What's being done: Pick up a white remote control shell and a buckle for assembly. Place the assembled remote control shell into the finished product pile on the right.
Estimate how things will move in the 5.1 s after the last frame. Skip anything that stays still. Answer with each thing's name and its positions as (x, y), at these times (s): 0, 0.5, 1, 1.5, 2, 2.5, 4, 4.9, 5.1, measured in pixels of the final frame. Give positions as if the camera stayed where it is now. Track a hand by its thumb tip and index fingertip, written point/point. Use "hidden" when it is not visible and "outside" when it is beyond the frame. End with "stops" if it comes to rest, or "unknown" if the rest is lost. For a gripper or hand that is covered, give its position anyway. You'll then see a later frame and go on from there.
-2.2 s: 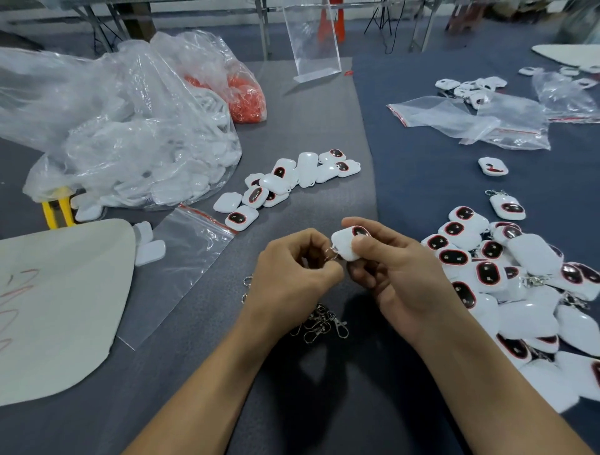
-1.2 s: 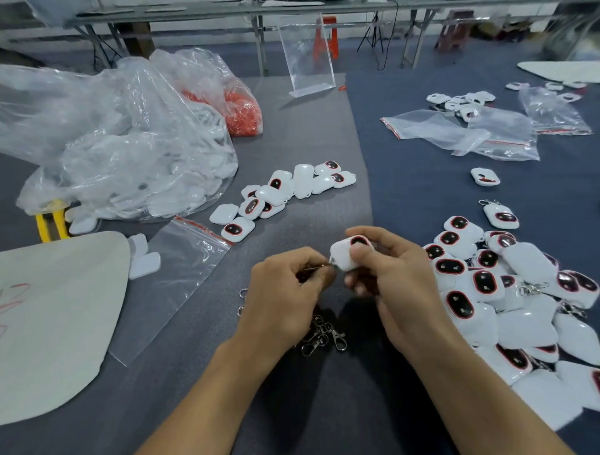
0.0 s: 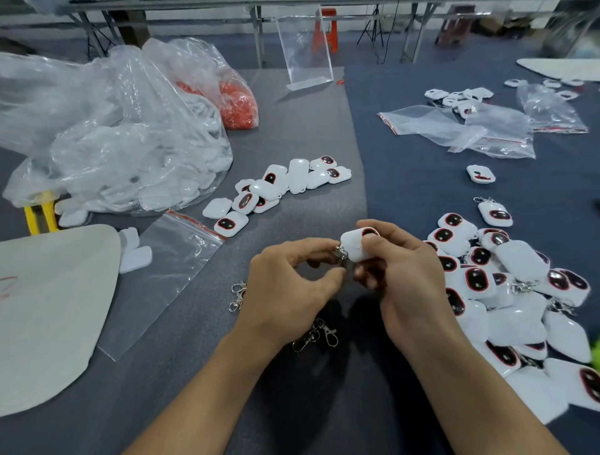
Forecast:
white remote shell: (358, 243) (357, 235) (358, 241) (359, 241) (352, 247) (350, 248) (440, 261) stops
metal swivel buckle: (339, 255) (332, 255) (325, 254) (332, 253) (326, 262) (329, 255) (436, 291) stops
white remote shell: (265, 190) (265, 190) (265, 190) (265, 190) (265, 190) (265, 190) (258, 189) (361, 264) (363, 265)
metal swivel buckle: hidden hidden hidden hidden hidden hidden (293, 284) (323, 264) (327, 264)
left hand: (342, 271)/(343, 246) (342, 250)/(345, 248) (323, 259)/(336, 241) (323, 257)/(339, 257) (338, 263)/(346, 251) (333, 256)/(336, 247) (294, 285)/(296, 278) (315, 265)/(324, 255) (318, 265)/(323, 256)
right hand: (362, 239)/(355, 227) (355, 235)/(351, 213) (358, 237)/(353, 220) (358, 239)/(350, 224) (353, 242)/(347, 227) (354, 243)/(344, 232) (277, 210)/(256, 176) (327, 268)/(331, 257) (327, 269)/(329, 267)

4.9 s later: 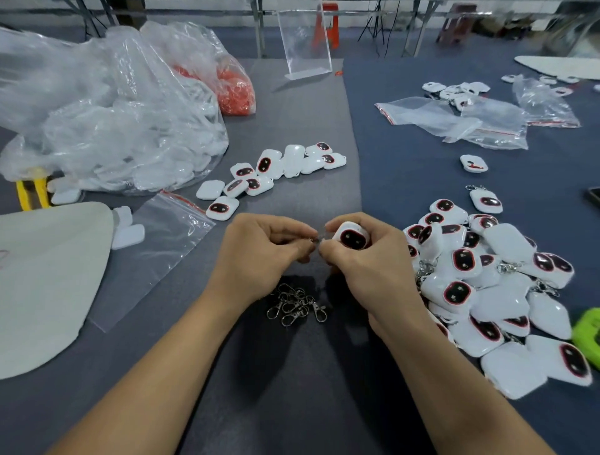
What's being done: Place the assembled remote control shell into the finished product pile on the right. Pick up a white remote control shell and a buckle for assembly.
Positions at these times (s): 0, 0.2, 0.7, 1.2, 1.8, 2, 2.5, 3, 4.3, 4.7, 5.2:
white remote shell: (351, 237) (353, 238) (364, 236) (349, 247) (339, 259) (351, 248) (354, 245) (356, 244) (354, 259) (355, 261) (364, 253)
metal swivel buckle: (315, 240) (318, 240) (323, 235) (309, 268) stops
metal swivel buckle: hidden hidden hidden (277, 276) (302, 241) (305, 238) (319, 241) (319, 239) (319, 253) (317, 261) (314, 250)
left hand: (308, 244)/(316, 233) (310, 244)/(315, 234) (302, 230)/(308, 223) (270, 278)/(289, 269) (296, 247)/(294, 240) (293, 247)/(293, 243) (315, 242)/(320, 240) (318, 242)/(321, 241) (314, 259)/(319, 256) (312, 268)/(317, 268) (310, 253)/(314, 254)
right hand: (319, 247)/(322, 235) (319, 247)/(320, 244) (327, 245)/(332, 246) (325, 253)/(318, 241) (300, 248)/(306, 252) (314, 236)/(317, 242) (320, 240)/(317, 243) (319, 241)/(317, 244) (315, 252)/(315, 256) (312, 261)/(316, 264) (325, 247)/(324, 247)

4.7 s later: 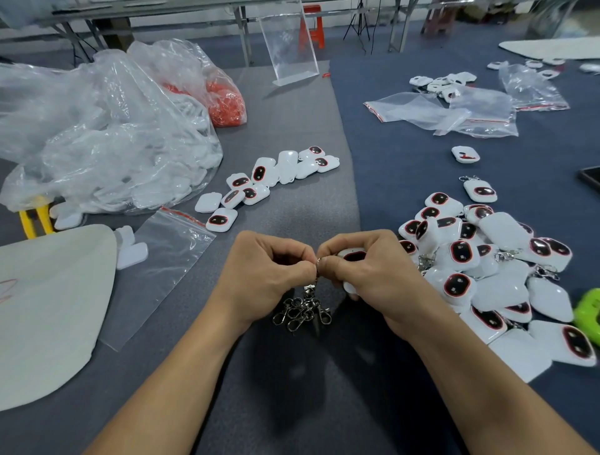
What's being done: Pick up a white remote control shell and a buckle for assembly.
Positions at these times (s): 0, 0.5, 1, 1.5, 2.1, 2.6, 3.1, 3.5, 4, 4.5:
white remote shell: (352, 263) (360, 254) (346, 244) (346, 259) (341, 263) (352, 255) (353, 257) (354, 252) (349, 247) (347, 237)
metal swivel buckle: (317, 265) (313, 254) (319, 273) (326, 276) (319, 273) (320, 262) (325, 264) (315, 262) (331, 268) (321, 254)
left hand: (312, 272)/(317, 272) (309, 258)/(313, 258) (332, 282)/(333, 276) (328, 280)/(335, 273) (327, 276)/(329, 266) (327, 268)/(328, 256) (319, 263)/(323, 256) (325, 268)/(331, 246) (330, 258)/(331, 255) (344, 267)/(344, 236)
right hand: (312, 266)/(315, 268) (323, 250)/(322, 250) (340, 246)/(336, 235) (343, 253)/(335, 249) (337, 257)/(334, 258) (350, 251)/(339, 250) (351, 253)/(340, 252) (353, 249)/(343, 246) (346, 243)/(338, 237) (341, 233)/(336, 222)

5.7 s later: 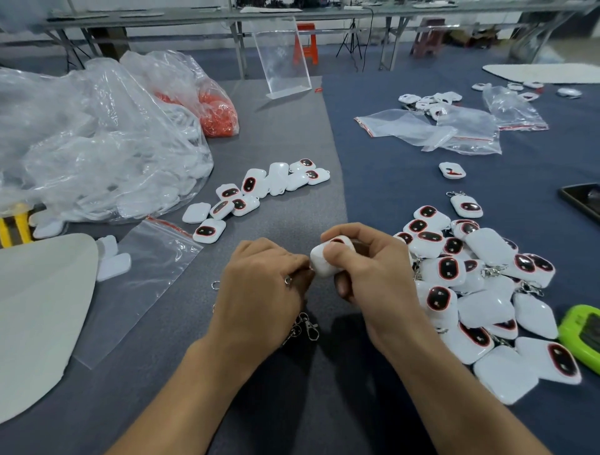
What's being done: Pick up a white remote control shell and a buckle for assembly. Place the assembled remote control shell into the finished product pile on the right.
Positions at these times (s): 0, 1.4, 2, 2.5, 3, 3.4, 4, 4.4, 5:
white remote shell: (331, 256) (328, 261) (333, 256) (409, 225) (386, 254) stops
metal swivel buckle: (298, 275) (305, 276) (308, 269) (350, 277) (395, 287) (395, 287) (395, 287) hidden hidden
white remote shell: (245, 205) (245, 205) (245, 205) (245, 205) (245, 205) (236, 206) (306, 267) (308, 264) (310, 269)
metal swivel buckle: hidden hidden hidden hidden hidden hidden (253, 284) (264, 256) (275, 263)
left hand: (312, 271)/(313, 271) (310, 295)/(302, 301) (316, 271)/(309, 288) (301, 263)/(298, 249) (297, 274)/(296, 268) (228, 255)/(233, 256) (256, 289)/(261, 285) (269, 241)/(273, 221) (281, 252)/(284, 235)
right hand: (326, 248)/(323, 245) (317, 265)/(309, 259) (330, 247)/(323, 239) (400, 226)/(401, 222) (322, 247)/(302, 224) (248, 220)/(228, 193) (313, 241)/(306, 253) (297, 243)/(304, 246) (275, 267)/(276, 264)

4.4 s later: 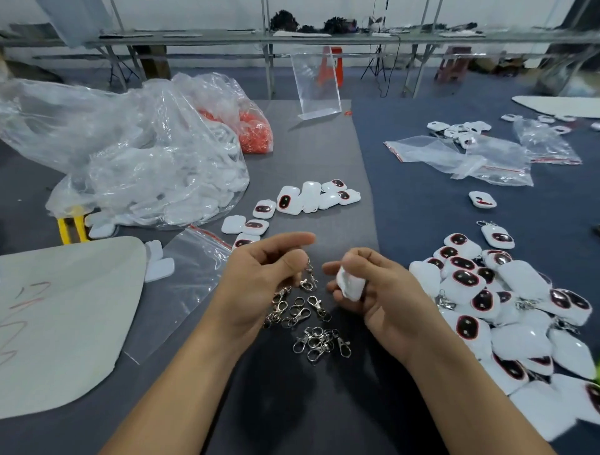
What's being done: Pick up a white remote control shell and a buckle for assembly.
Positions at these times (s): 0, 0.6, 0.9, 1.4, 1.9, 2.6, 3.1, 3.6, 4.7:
white remote shell: (351, 282) (352, 288) (356, 281) (363, 277) (356, 298) (411, 271) stops
metal swivel buckle: (307, 272) (316, 279) (323, 276) (326, 276) (324, 281) (371, 290) (405, 297) (405, 297) hidden
white remote shell: hidden hidden hidden hidden hidden hidden hidden (338, 280) (360, 283)
left hand: (312, 257)/(317, 239) (320, 268)/(325, 253) (318, 274)/(326, 273) (319, 276)/(327, 267) (320, 285)/(326, 281) (284, 261)/(289, 255) (284, 262)/(284, 251) (281, 262)/(282, 256) (343, 302)/(343, 303)
right hand: (337, 261)/(342, 264) (313, 282)/(315, 280) (322, 281)/(323, 279) (327, 275)/(327, 272) (321, 282)/(321, 279) (409, 274)/(393, 263) (312, 241)/(300, 221) (326, 284)/(297, 256) (358, 285)/(347, 261)

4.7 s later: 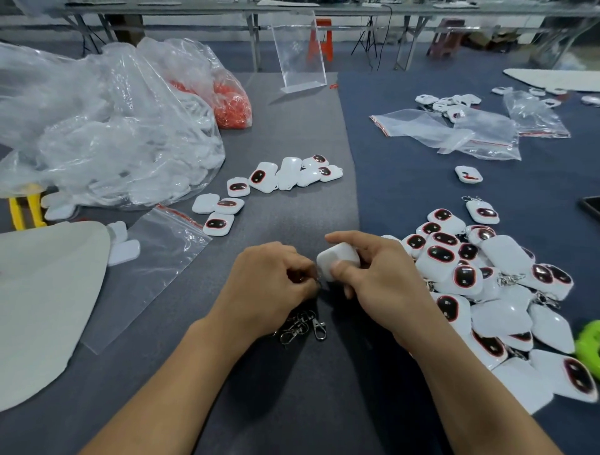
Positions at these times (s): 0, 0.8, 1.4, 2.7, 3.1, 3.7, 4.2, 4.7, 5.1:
white remote shell: (337, 262) (335, 264) (331, 270) (338, 255) (339, 250) (343, 259) (351, 257) stops
metal swivel buckle: (313, 278) (313, 280) (302, 279) (316, 258) (314, 258) (313, 271) (334, 271) (317, 271) (324, 281)
left hand: (319, 282)/(319, 283) (311, 282)/(319, 280) (318, 279)/(316, 277) (327, 268)/(332, 265) (319, 261)/(314, 274) (310, 261)/(316, 268) (323, 272)/(309, 292) (321, 267)/(330, 265) (341, 277)/(331, 260)
right hand: (335, 264)/(323, 239) (332, 265)/(320, 238) (324, 276)/(316, 261) (336, 261)/(323, 247) (332, 252)/(324, 240) (341, 260)/(329, 250) (348, 252)/(338, 243) (342, 253)/(335, 245) (345, 245)/(342, 250)

